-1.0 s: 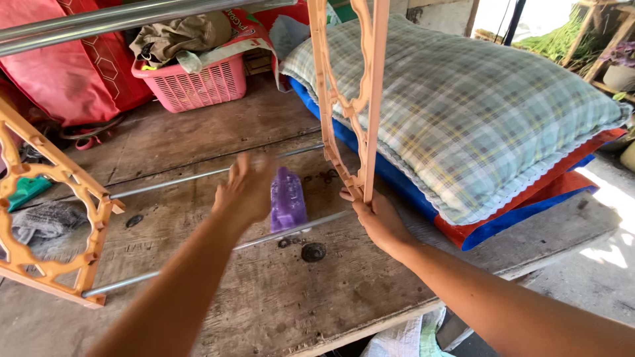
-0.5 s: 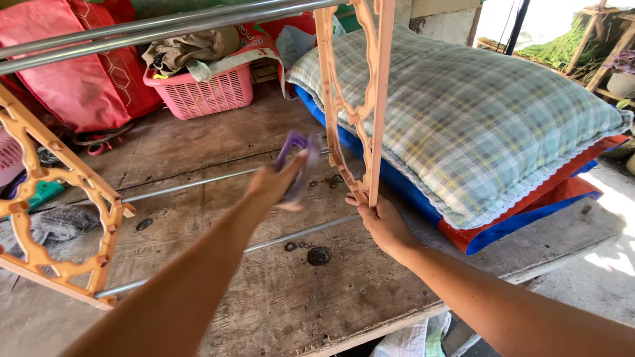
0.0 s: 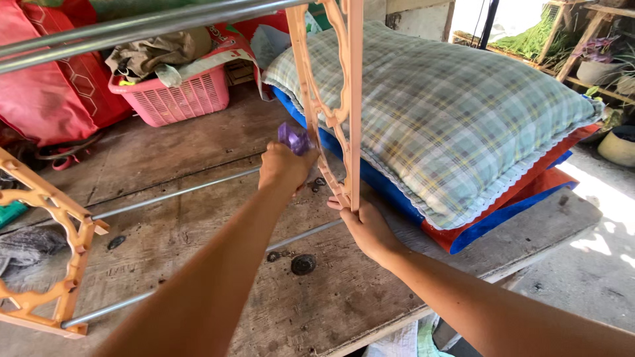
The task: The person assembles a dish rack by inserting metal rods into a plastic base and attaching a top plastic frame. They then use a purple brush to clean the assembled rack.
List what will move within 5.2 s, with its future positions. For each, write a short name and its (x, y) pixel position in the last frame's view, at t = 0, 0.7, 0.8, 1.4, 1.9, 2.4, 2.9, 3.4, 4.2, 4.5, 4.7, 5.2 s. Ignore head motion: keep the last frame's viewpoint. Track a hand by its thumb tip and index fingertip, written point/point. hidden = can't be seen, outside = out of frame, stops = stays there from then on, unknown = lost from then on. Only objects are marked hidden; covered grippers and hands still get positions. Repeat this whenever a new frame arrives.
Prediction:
purple scrub brush: (294, 142) (309, 156) (303, 150) (312, 162) (308, 166) (302, 163) (309, 170) (205, 210) (133, 213) (113, 212) (137, 214) (126, 208)
left hand: (320, 157)/(289, 162) (322, 182)/(292, 165) (321, 180)/(290, 166) (318, 191)/(290, 164) (317, 195)/(284, 172) (330, 190)/(291, 173) (327, 195)/(289, 175) (241, 221)/(195, 230) (22, 287)/(7, 296) (56, 285)/(41, 289) (58, 284)/(47, 288) (65, 282)/(52, 289)
right hand: (347, 209)/(338, 190) (343, 210)/(334, 190) (343, 210)/(333, 190) (347, 209)/(338, 189) (342, 205)/(339, 190) (342, 209)/(334, 189) (343, 212)/(337, 192) (324, 223)/(333, 204) (123, 230)/(151, 212) (102, 231)/(120, 193) (136, 240)/(150, 213) (121, 231)/(122, 200)

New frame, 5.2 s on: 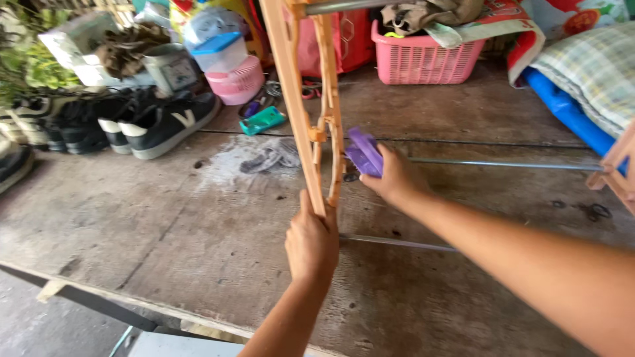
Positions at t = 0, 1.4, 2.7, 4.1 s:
purple scrub brush: (364, 155) (372, 161) (347, 183) (352, 182)
right hand: (356, 173)/(366, 146) (371, 172)/(367, 157) (341, 194)/(355, 187) (337, 176)/(351, 186)

